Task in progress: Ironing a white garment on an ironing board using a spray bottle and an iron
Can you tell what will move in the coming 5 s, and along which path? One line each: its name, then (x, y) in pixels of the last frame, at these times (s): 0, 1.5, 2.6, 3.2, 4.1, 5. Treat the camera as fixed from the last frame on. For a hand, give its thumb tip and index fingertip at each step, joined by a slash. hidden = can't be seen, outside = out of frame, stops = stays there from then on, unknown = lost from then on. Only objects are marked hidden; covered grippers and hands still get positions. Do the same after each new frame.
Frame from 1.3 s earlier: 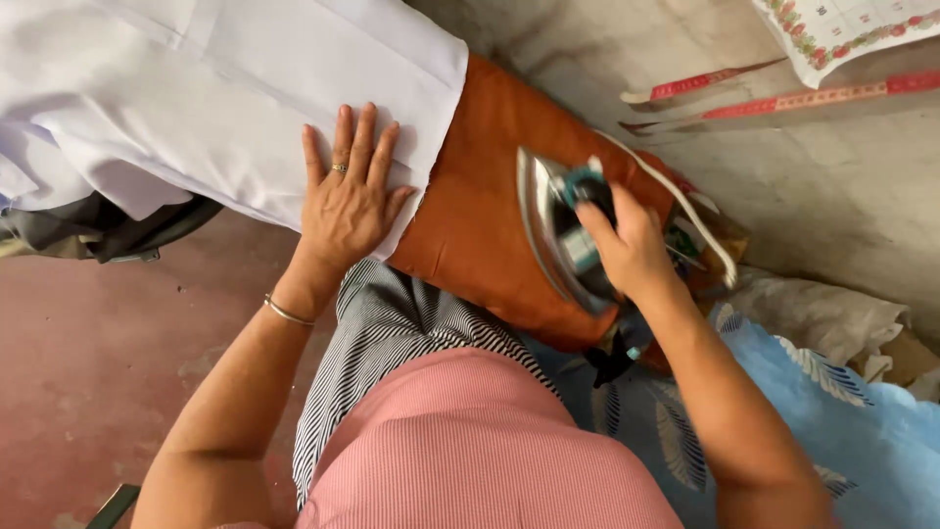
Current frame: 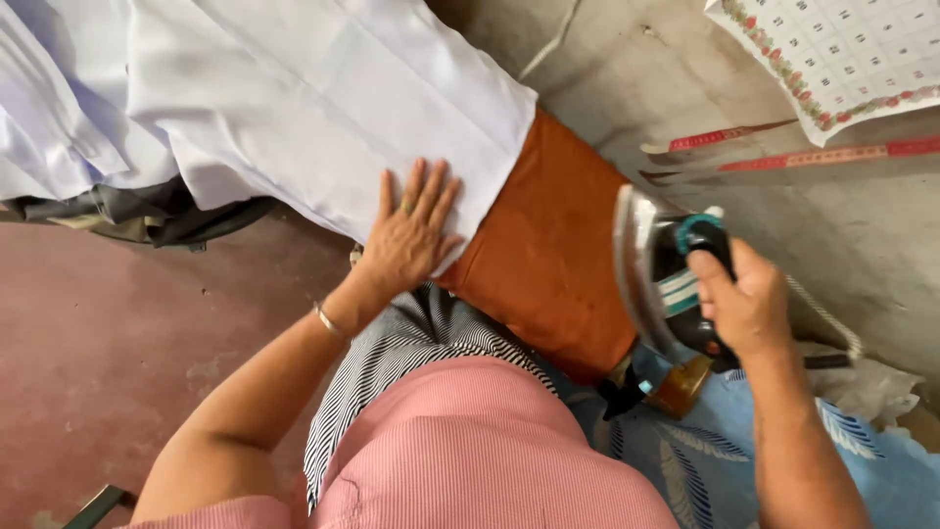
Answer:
steel iron with black handle and teal dial: (673, 279) (477, 183) (610, 282) (468, 169) (435, 101) (345, 84)
white garment: (345, 118) (325, 99) (344, 123) (323, 123) stops
left hand: (464, 238)/(458, 179) (334, 127)/(306, 70) (464, 200)/(433, 137) (426, 177)/(404, 122) (394, 165)/(392, 118) (264, 12)/outside
right hand: (699, 254)/(703, 275) (481, 165)/(493, 170) (615, 260)/(634, 291) (458, 128)/(484, 124) (421, 40)/(454, 60) (320, 20)/outside

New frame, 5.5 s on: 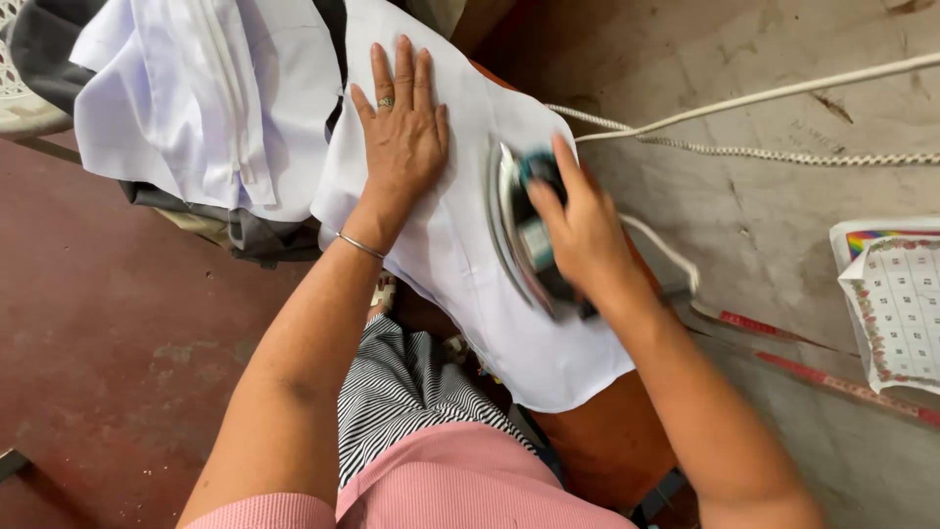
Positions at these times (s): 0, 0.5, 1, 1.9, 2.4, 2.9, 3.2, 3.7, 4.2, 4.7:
steel iron with black handle and teal dial: (535, 228) (502, 141) (549, 262) (572, 281) (553, 151) (598, 254) (571, 137) (547, 315) (450, 175) (641, 371)
white garment: (458, 220) (458, 220) (458, 220) (458, 220) (458, 220) (458, 220) (458, 220) (458, 220) (439, 221) (467, 211)
left hand: (441, 105)/(420, 50) (439, 104)/(424, 48) (440, 109)/(423, 55) (438, 108)/(420, 53) (435, 103)/(419, 47) (437, 104)/(423, 47) (434, 103)/(415, 48) (431, 110)/(413, 54) (361, 146)/(334, 92) (551, 291)/(546, 221)
right hand: (538, 188)/(556, 135) (505, 71)/(533, 23) (558, 234)/(578, 183) (585, 255)/(606, 207) (570, 78)/(595, 40) (619, 221)/(640, 177) (592, 50)/(597, 66) (557, 302)/(574, 249) (434, 119)/(458, 59) (651, 350)/(674, 302)

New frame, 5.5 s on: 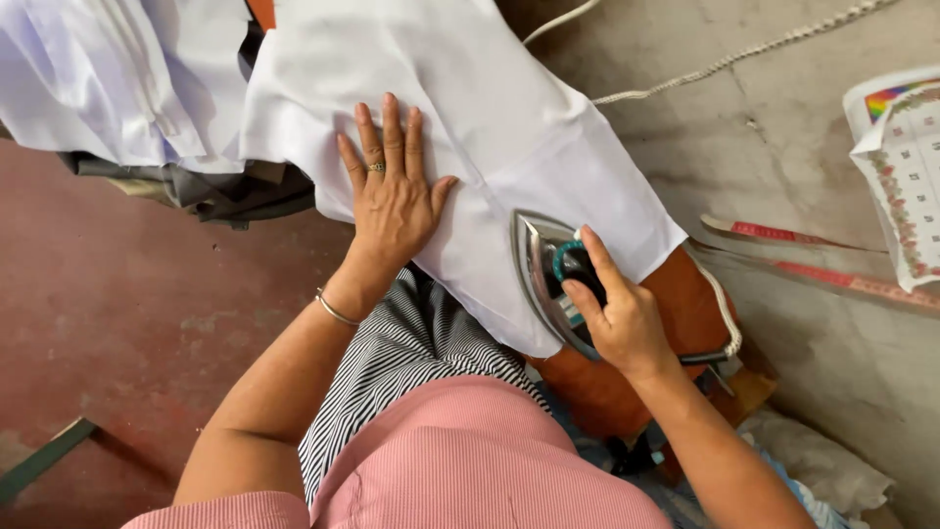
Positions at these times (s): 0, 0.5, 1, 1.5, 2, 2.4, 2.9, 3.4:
steel iron with black handle and teal dial: (562, 287) (537, 247) (471, 194) (525, 228) (522, 234) (464, 169) stops
white garment: (463, 162) (463, 162) (463, 162) (456, 146) (464, 147) (441, 141) stops
left hand: (459, 174)/(414, 109) (435, 138)/(431, 114) (423, 160)/(375, 73) (410, 138)/(401, 78) (398, 151)/(436, 57) (396, 153)/(422, 34) (393, 155)/(421, 27) (392, 158)/(406, 11)
right hand: (572, 286)/(587, 233) (543, 235)/(555, 173) (467, 168)/(478, 101) (534, 213)/(546, 154) (533, 229)/(547, 169) (464, 143)/(479, 74) (464, 143)/(479, 74) (455, 137)/(489, 75)

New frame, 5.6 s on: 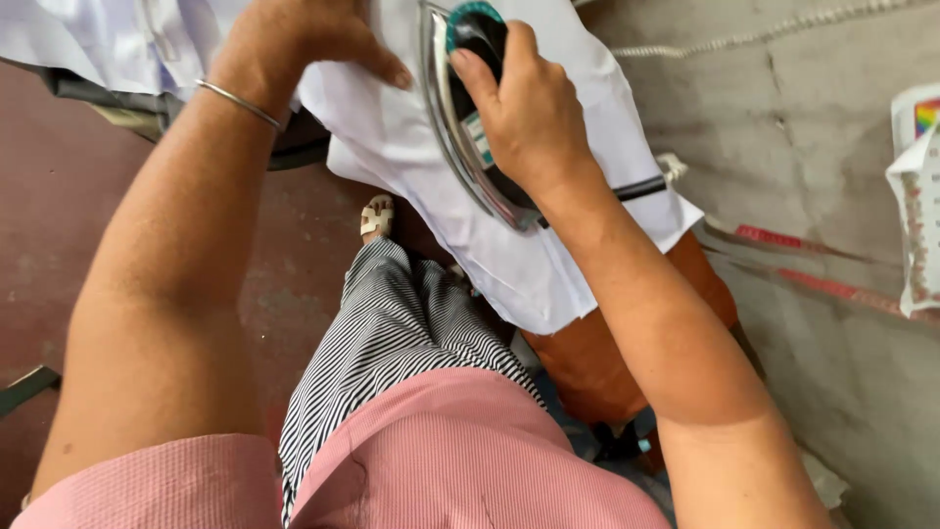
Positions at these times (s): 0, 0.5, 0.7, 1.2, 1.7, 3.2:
steel iron with black handle and teal dial: (474, 118) (546, 225) (522, 186) (603, 320) (677, 343) (544, 203)
right hand: (462, 55)/(501, 53) (553, 213)/(574, 178) (521, 159)/(550, 127) (614, 312)/(631, 280) (705, 334)/(711, 301) (548, 172)/(572, 142)

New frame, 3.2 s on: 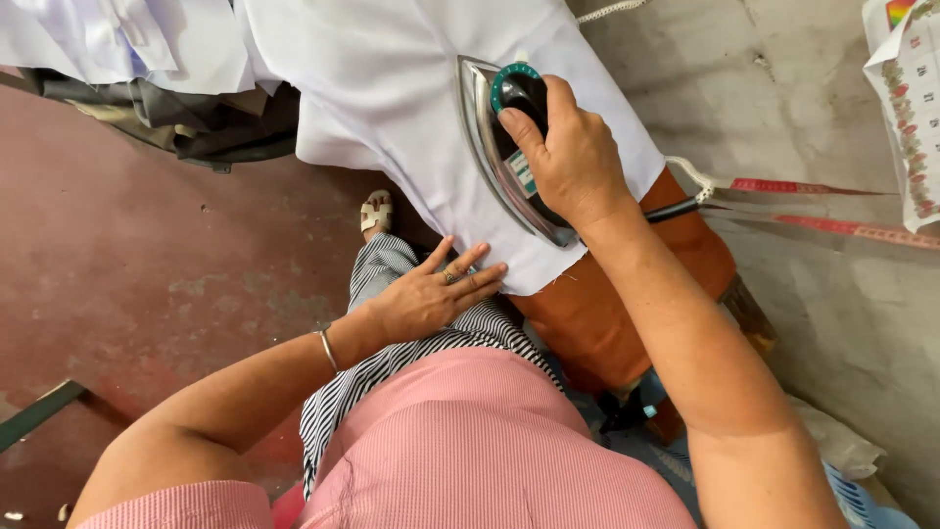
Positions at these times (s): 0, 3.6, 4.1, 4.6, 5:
steel iron with black handle and teal dial: (513, 150) (422, 86) (413, 61) (602, 262) (618, 277)
white garment: (441, 103) (445, 85) (442, 84) (458, 100) (436, 94)
left hand: (459, 299)/(502, 282) outside outside (501, 96)/outside (502, 85)/(510, 2)
right hand: (510, 113)/(537, 86) (410, 47)/(448, 26) (391, 12)/(435, 8) (616, 249)/(632, 227) (637, 279)/(649, 256)

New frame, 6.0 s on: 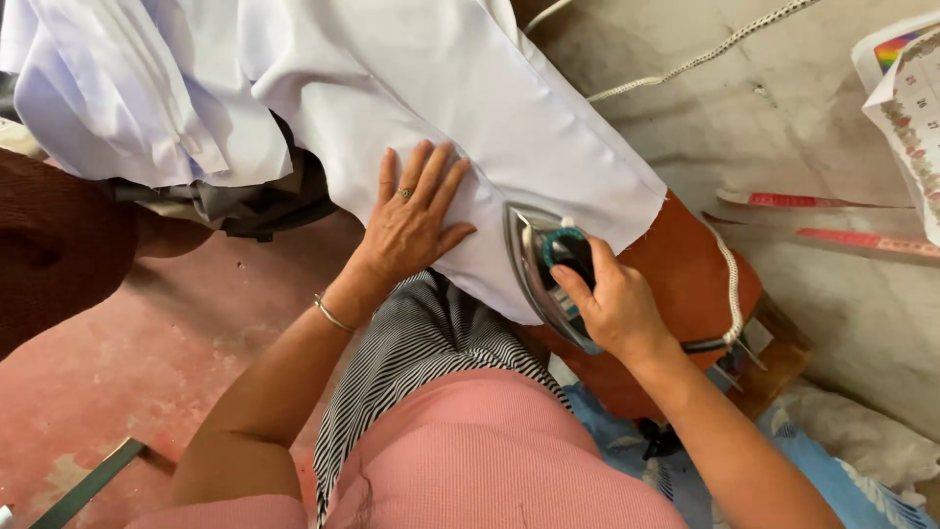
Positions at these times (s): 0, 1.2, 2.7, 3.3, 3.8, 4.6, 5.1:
steel iron with black handle and teal dial: (554, 278) (441, 176) (428, 171) (393, 143) (401, 131) (390, 130) (473, 210)
left hand: (476, 229)/(465, 161) (394, 156)/(358, 93) (358, 165)/(358, 29) (349, 153)/(338, 5) (346, 141)/outside (330, 142)/outside (523, 80)/(520, 63)
right hand: (554, 271)/(573, 243) (426, 142)/(458, 132) (423, 154)/(452, 136) (377, 115)/(421, 105) (378, 110)/(409, 82) (360, 103)/(406, 88) (463, 209)/(489, 181)

